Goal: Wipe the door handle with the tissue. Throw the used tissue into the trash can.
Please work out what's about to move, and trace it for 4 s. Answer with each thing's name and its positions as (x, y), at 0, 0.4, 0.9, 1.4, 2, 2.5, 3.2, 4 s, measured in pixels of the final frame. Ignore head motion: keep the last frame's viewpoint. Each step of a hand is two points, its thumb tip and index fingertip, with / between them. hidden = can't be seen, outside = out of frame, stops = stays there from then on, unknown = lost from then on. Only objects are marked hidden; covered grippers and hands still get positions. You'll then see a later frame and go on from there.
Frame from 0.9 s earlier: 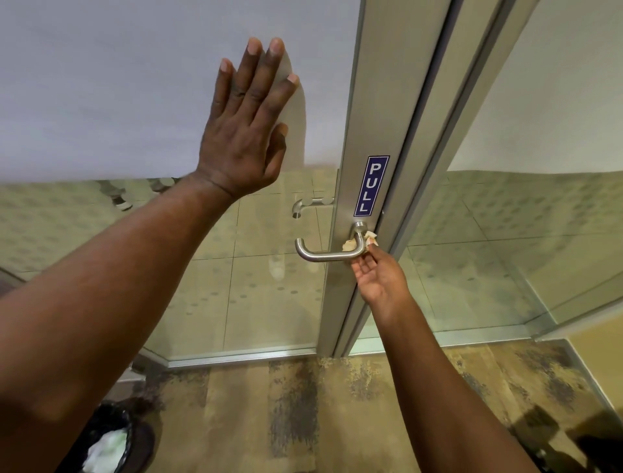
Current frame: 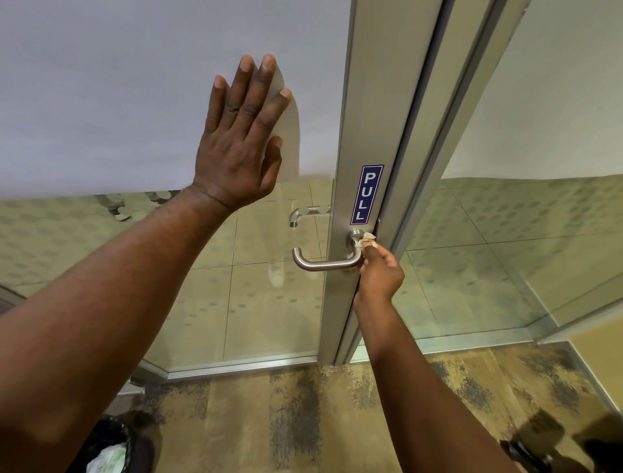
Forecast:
crumpled stained tissue: (367, 241) (333, 248) (339, 242) (372, 252) (353, 294) (288, 345) (61, 451) outside
left hand: (274, 130)/(277, 76) (274, 130)/(277, 76) (273, 131)/(275, 76) (273, 134)/(276, 76) (263, 201)/(272, 165) (287, 349)/(290, 329) (56, 464)/(18, 439) outside
right hand: (366, 247)/(371, 243) (348, 255)/(343, 250) (351, 258)/(344, 244) (370, 261)/(367, 251) (365, 297)/(359, 286) (293, 350)/(293, 332) (64, 456)/(66, 411) outside

